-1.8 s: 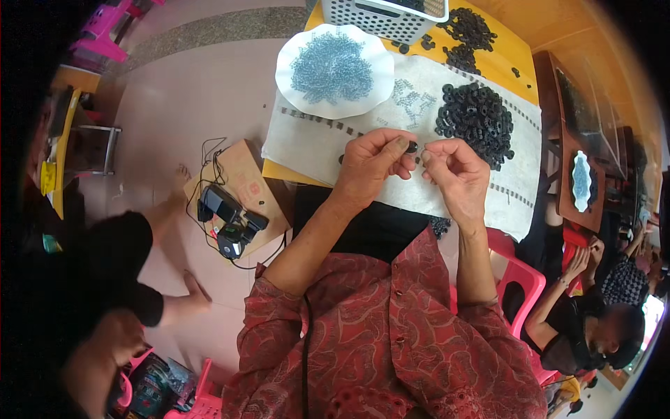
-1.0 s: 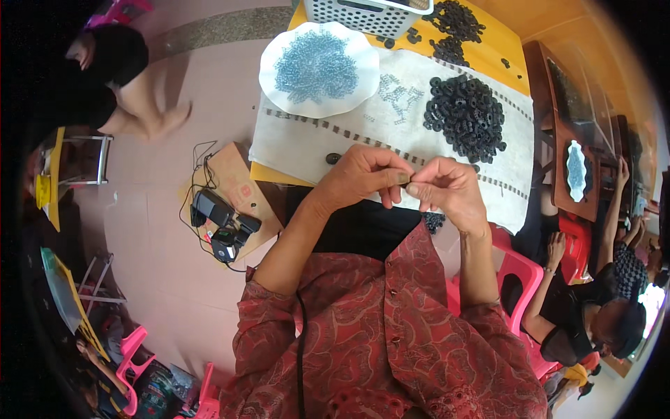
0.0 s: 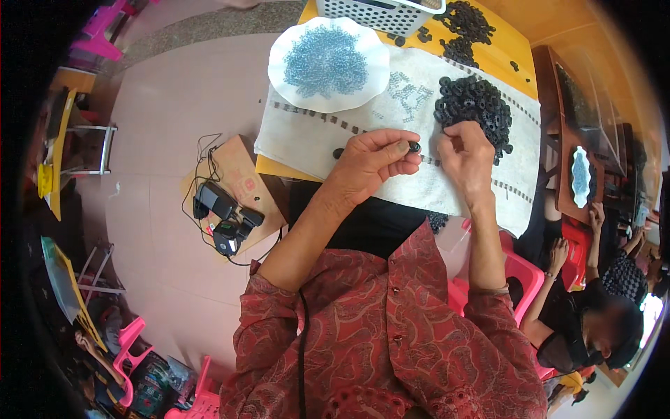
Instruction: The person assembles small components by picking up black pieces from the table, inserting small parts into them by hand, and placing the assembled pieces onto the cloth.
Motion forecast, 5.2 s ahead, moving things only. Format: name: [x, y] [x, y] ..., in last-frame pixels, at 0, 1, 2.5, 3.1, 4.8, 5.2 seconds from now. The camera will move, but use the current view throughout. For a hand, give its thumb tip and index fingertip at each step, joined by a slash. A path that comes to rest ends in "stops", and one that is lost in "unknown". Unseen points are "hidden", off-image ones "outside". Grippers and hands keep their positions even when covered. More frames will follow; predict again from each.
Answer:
black oval plastic shell: [414, 147] [432, 152] [433, 158] [432, 161] [431, 154] [430, 152]
left hand: [403, 143]/[416, 139] [422, 151]/[435, 143] [422, 157]/[433, 150] [422, 157]/[432, 150] [421, 152]/[433, 143] [419, 150]/[432, 143]
right hand: [449, 138]/[450, 132] [449, 162]/[447, 153] [445, 165]/[443, 163] [444, 170]/[439, 162] [445, 167]/[442, 159] [448, 166]/[446, 159]

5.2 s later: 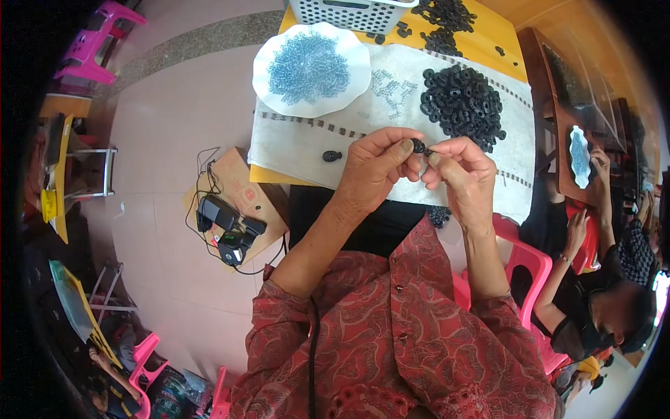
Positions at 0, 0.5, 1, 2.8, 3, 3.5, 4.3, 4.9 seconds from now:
black oval plastic shell: [418, 146] [419, 148] [421, 152] [422, 152] [425, 154] [394, 163] hidden hidden
left hand: [406, 145]/[419, 136] [409, 146]/[420, 137] [412, 151]/[421, 144] [413, 149]/[423, 144] [415, 151]/[425, 144] [390, 152]/[391, 151] [393, 120]/[386, 119] [412, 151]/[411, 153]
right hand: [437, 157]/[434, 151] [433, 156]/[432, 151] [432, 156]/[432, 154] [443, 153]/[433, 157] [446, 156]/[434, 158] [401, 171]/[402, 159] [402, 176]/[404, 169] [427, 159]/[430, 145]

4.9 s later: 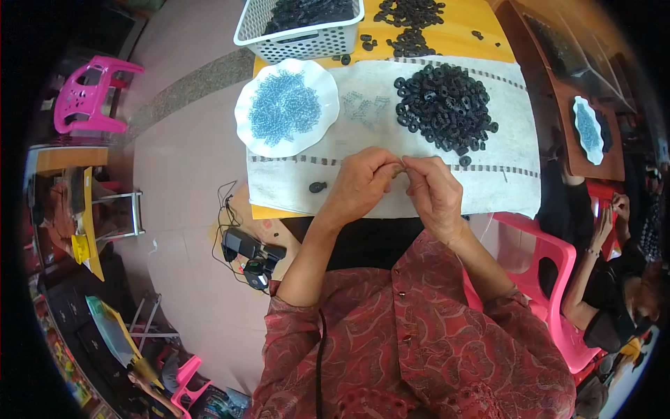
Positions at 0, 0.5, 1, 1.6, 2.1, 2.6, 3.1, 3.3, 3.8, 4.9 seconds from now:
black oval plastic shell: hidden hidden hidden [399, 143] [401, 160] [399, 165] [403, 172] stops
small metal spring: [403, 166] hidden hidden [414, 168] [420, 160] [408, 165] [410, 171] hidden hidden hidden
left hand: [395, 167]/[396, 168] [399, 129]/[398, 122] [401, 133]/[404, 119] [391, 140]/[401, 136] [393, 166]/[400, 149] [391, 171]/[398, 156] [394, 175]/[403, 163] [396, 175]/[404, 164] [397, 181]/[408, 170] [394, 177]/[403, 167]
right hand: [411, 173]/[410, 158] [419, 176]/[421, 168] [418, 178]/[419, 170] [421, 173]/[423, 168] [426, 168]/[425, 160] [414, 172]/[413, 164] [417, 175]/[414, 170] [416, 176]/[414, 171] [414, 178]/[415, 176] [440, 153]/[439, 147]

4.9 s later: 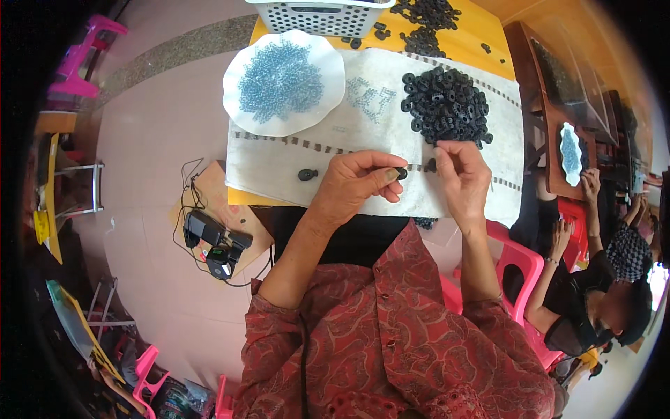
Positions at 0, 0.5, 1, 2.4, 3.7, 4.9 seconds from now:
black oval plastic shell: [401, 173] hidden hidden [396, 163] [396, 157] [398, 163]
small black plastic plunger: hidden hidden hidden [415, 135] [406, 158] [403, 164]
right hand: [438, 155]/[438, 150] [438, 154]/[438, 150] [436, 144]/[437, 141] [421, 141]/[422, 136] [414, 163]/[408, 154] [409, 164]/[406, 160]

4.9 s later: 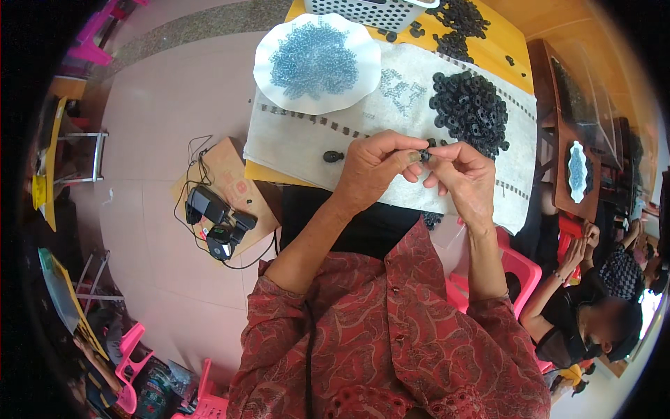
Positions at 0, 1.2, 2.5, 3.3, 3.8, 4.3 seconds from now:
black oval plastic shell: [424, 156] [419, 154] [424, 158] [430, 157] [436, 167] [439, 165]
small black plastic plunger: [428, 158] [425, 156] hidden [437, 161] [441, 164] [445, 167]
left hand: [410, 155]/[422, 146] [405, 151]/[419, 145] [415, 156]/[422, 150] [416, 153]/[428, 147] [422, 162]/[433, 160] [425, 167]/[434, 156]
right hand: [435, 159]/[432, 155] [433, 156]/[425, 153] [434, 159]/[432, 159] [448, 159]/[438, 155] [449, 167]/[442, 164] [448, 172]/[450, 157]

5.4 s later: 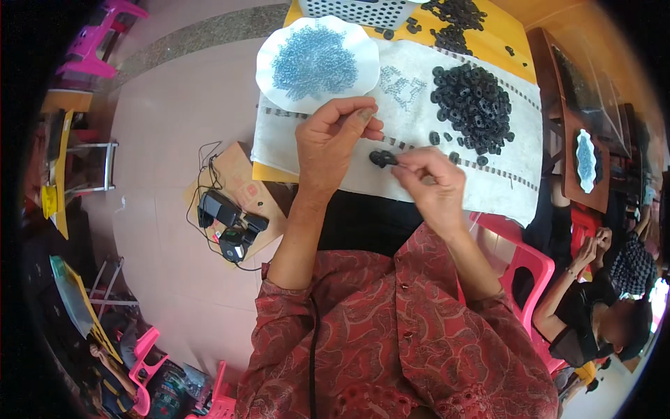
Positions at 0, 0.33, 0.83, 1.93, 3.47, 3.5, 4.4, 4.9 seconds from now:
black oval plastic shell: [386, 158] [364, 154] hidden hidden hidden hidden [381, 163] [381, 163]
black oval plastic shell: [434, 138] [434, 138] [433, 137] [419, 145] [408, 129] [407, 126] [391, 118] [402, 126]
small metal spring: hidden hidden hidden hidden hidden hidden [411, 109] [418, 138]
left hand: [366, 110]/[372, 102] [372, 118]/[376, 108] [393, 131]/[400, 122] [412, 138]/[421, 134] [402, 133]/[409, 123] [399, 130]/[406, 120] [382, 120]/[388, 110] [390, 125]/[401, 116]
right hand: [399, 170]/[403, 161] [381, 165]/[377, 159] [437, 147]/[444, 142] [459, 144]/[458, 139] [435, 137]/[432, 128] [431, 132]/[428, 125] [416, 117]/[420, 114] [429, 142]/[426, 143]

